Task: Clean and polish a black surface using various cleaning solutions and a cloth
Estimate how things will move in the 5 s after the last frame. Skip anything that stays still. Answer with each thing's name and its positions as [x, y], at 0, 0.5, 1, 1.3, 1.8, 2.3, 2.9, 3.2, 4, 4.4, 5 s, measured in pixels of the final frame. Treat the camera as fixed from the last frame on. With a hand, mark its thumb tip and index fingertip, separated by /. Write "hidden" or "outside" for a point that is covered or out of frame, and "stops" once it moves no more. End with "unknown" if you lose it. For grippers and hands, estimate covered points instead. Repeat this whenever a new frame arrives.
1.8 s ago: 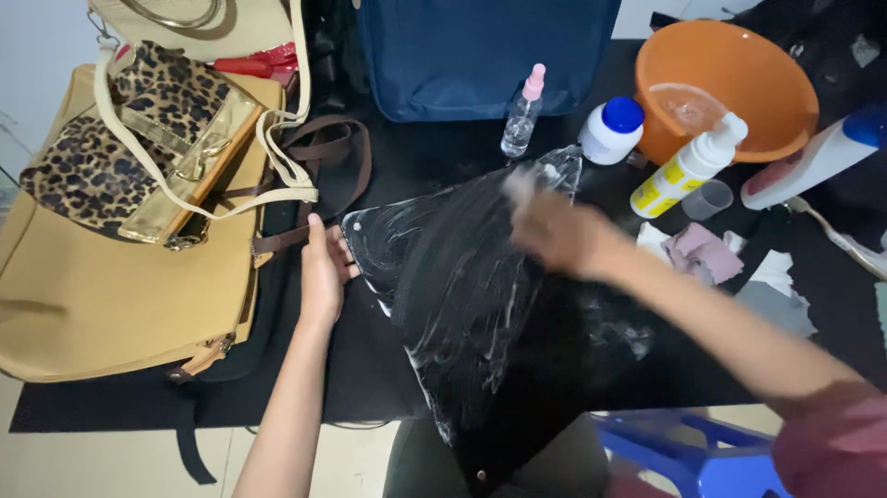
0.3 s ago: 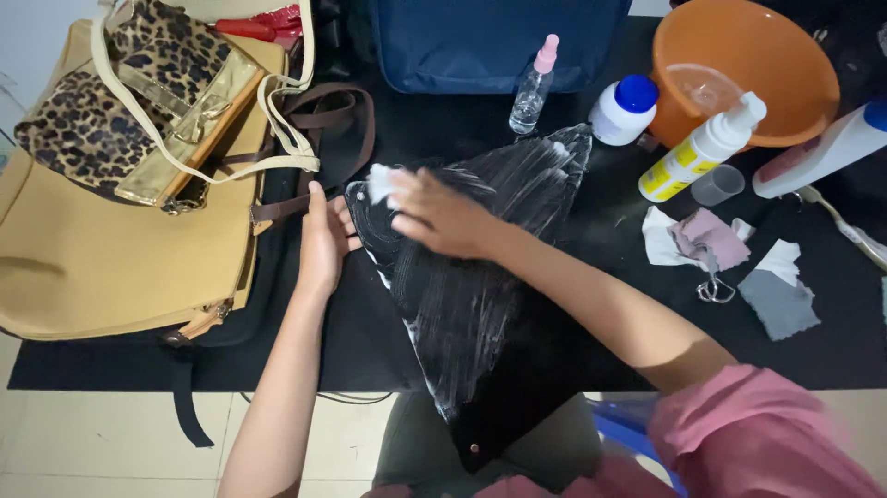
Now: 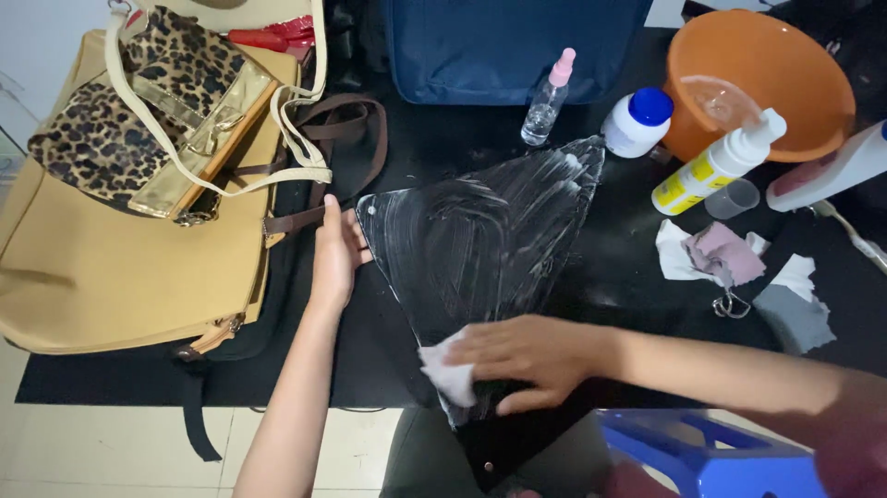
small white wiping cloth: [448, 368] [443, 291] [483, 258] [479, 260] [422, 201] [403, 246] [466, 212] [433, 291] [508, 225] [509, 222] [452, 371]
left hand: [333, 195]/[370, 221] [371, 226]/[369, 228] [376, 229]/[374, 223] [371, 225]/[373, 226] [352, 195]/[380, 213] [346, 193]/[373, 219] [338, 194]/[379, 214] [339, 194]/[378, 218] [348, 193]/[377, 213] [348, 194]/[378, 213] [343, 199]/[370, 218]
right hand: [493, 401]/[451, 367] [469, 309]/[463, 296] [523, 296]/[501, 283] [490, 328]/[460, 293] [420, 252]/[409, 219] [410, 315]/[393, 272] [446, 284]/[446, 222] [427, 377]/[404, 320] [513, 282]/[506, 234] [510, 280]/[500, 230] [493, 409]/[452, 368]

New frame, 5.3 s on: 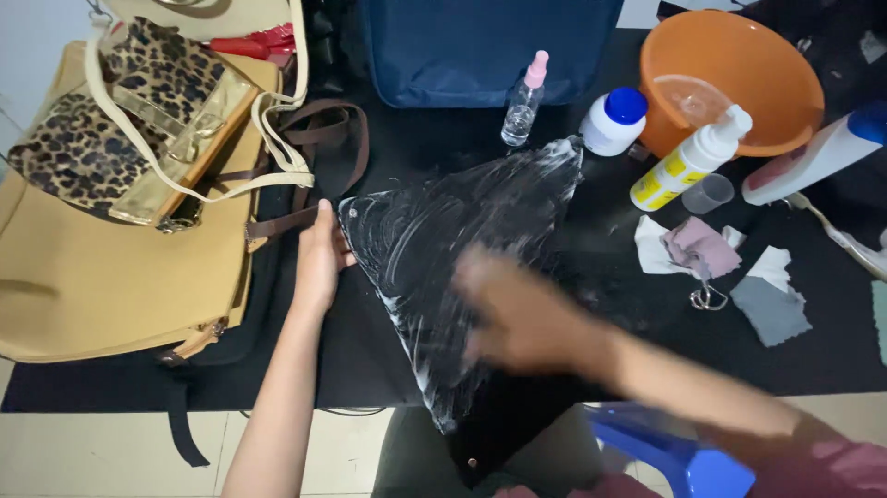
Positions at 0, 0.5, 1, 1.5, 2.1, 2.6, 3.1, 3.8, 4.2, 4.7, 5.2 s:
small white wiping cloth: [471, 267] [491, 257] [449, 246] [402, 278] [449, 270] [476, 209] [501, 247] [588, 196] outside [690, 82] [664, 101]
right hand: [478, 357]/[459, 295] [477, 337]/[472, 267] [455, 316]/[440, 258] [411, 328]/[407, 266] [476, 316]/[451, 286] [462, 266]/[459, 219] [492, 302]/[481, 263] [580, 187]/[566, 173] outside [709, 60]/[722, 85] [666, 53]/[686, 99]

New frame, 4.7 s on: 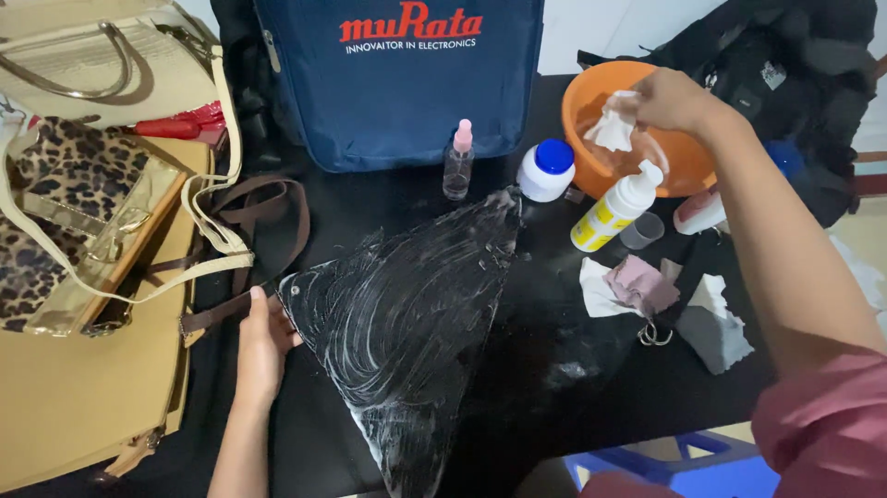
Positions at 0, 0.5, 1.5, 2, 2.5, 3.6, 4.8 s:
small white wiping cloth: [613, 125] [588, 150] stops
pink cloth: [643, 285] [643, 285] [643, 285] [643, 285] [643, 285] [631, 279] [349, 259]
flat black studded panel: [421, 360] [420, 360] [423, 360] [424, 361] [421, 360] [421, 358] [437, 348]
left hand: [257, 291]/[306, 295] [254, 293]/[305, 297] [254, 288]/[303, 296] [252, 295]/[302, 304] [247, 293]/[295, 311] [260, 283]/[298, 290] [266, 278]/[297, 284]
right hand: [624, 108]/[639, 128] [579, 113]/[606, 149] [632, 74]/[638, 107] [625, 120]/[603, 118] [653, 81]/[634, 54] [630, 286]/[636, 282] [365, 234]/[365, 240]

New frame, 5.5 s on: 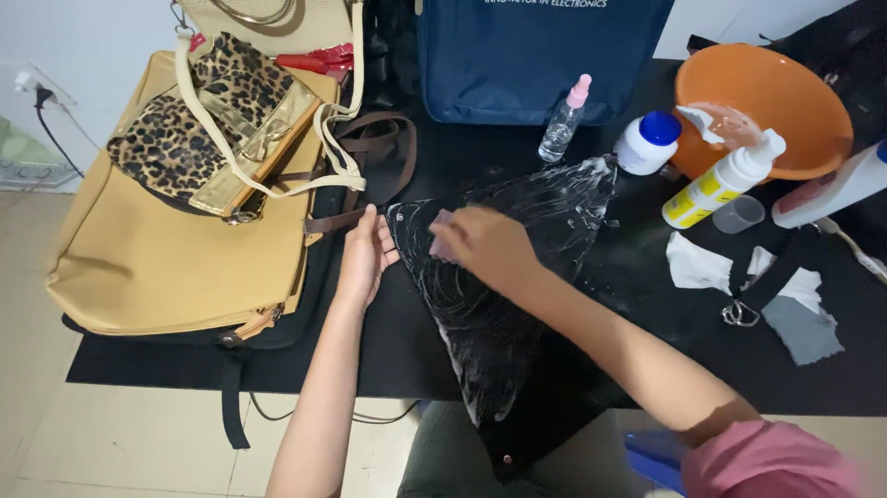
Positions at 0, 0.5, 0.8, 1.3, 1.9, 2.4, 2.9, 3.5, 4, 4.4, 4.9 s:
pink cloth: [445, 237] [416, 163] [389, 205] [385, 222] [390, 234] [395, 244] [404, 253] [417, 276] [415, 273] [421, 281] [435, 311]
left hand: [375, 209]/[399, 223] [378, 209]/[403, 223] [369, 202]/[404, 218] [365, 204]/[403, 222] [383, 208]/[397, 224] [388, 219]/[389, 234] [394, 220]/[402, 232] [393, 220]/[409, 228] [387, 207]/[400, 207] stops
right hand: [435, 235]/[456, 233] [421, 175]/[428, 175] [397, 207]/[390, 202] [400, 217]/[393, 225] [407, 230]/[396, 238] [411, 240]/[405, 249] [425, 254]/[417, 263] [431, 280]/[430, 289] [433, 278]/[428, 285] [434, 286]/[434, 295] [452, 313]/[444, 328]

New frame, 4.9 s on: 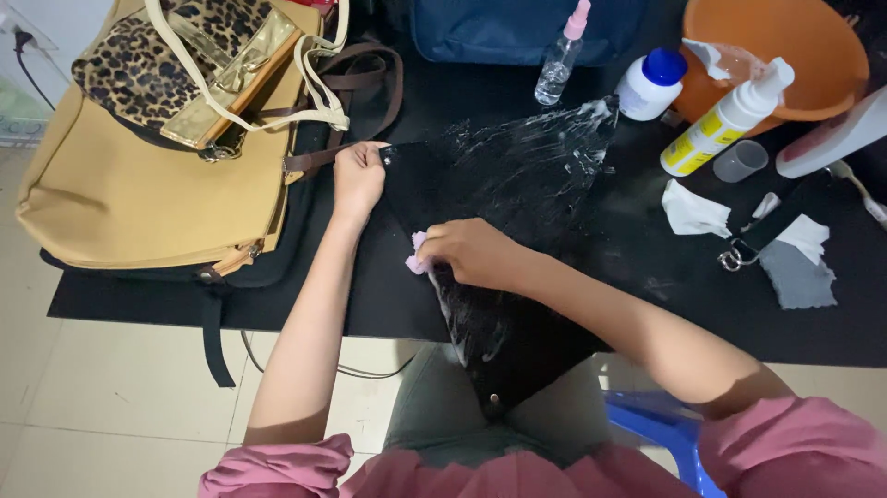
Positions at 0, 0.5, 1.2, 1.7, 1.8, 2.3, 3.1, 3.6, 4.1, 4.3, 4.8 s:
pink cloth: [419, 253] [435, 293] [461, 393] [534, 150] [535, 118] [418, 116] [446, 167] stops
flat black studded panel: [506, 242] [504, 241] [499, 246] [507, 248] [508, 249] [504, 260] [505, 254] [500, 256] stops
left hand: [373, 149]/[390, 148] [373, 149]/[391, 148] [372, 147]/[393, 147] [378, 143]/[387, 150] [387, 153]/[390, 160] [390, 174]/[393, 179] [394, 165]/[399, 170] [384, 172]/[391, 175] [385, 169]/[393, 172] [388, 165]/[396, 167] [381, 173]/[389, 175]
right hand: [434, 251]/[425, 267] [453, 296]/[447, 308] [490, 392]/[461, 402] [543, 137]/[539, 124] [534, 104]/[532, 93] [438, 137]/[419, 122] [450, 201]/[424, 170] [452, 191]/[421, 159] [458, 194]/[423, 163] stops

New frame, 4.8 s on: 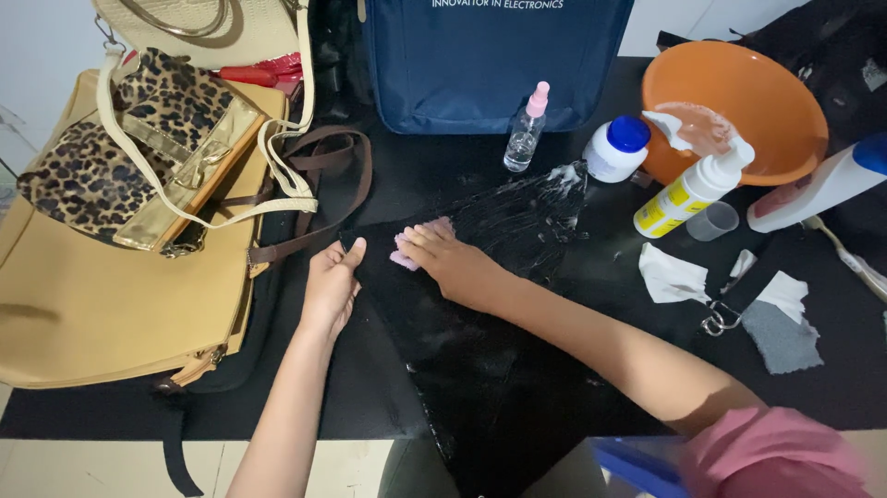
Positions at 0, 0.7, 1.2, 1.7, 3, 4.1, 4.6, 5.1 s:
pink cloth: [420, 242] [435, 265] [455, 297] [476, 333] [391, 202] [434, 305] [486, 375] [495, 168]
left hand: [356, 248]/[365, 248] [360, 245]/[367, 249] [358, 242]/[367, 244] [354, 244]/[361, 250] [348, 229]/[358, 235] [355, 234]/[366, 232] [353, 232]/[358, 230] [423, 265]/[429, 239]
right hand: [432, 266]/[401, 245] [447, 290]/[414, 274] [465, 323]/[426, 301] [490, 361]/[449, 342] [400, 216]/[381, 199] [437, 339]/[408, 313] [495, 414]/[464, 390] [498, 181]/[480, 172]

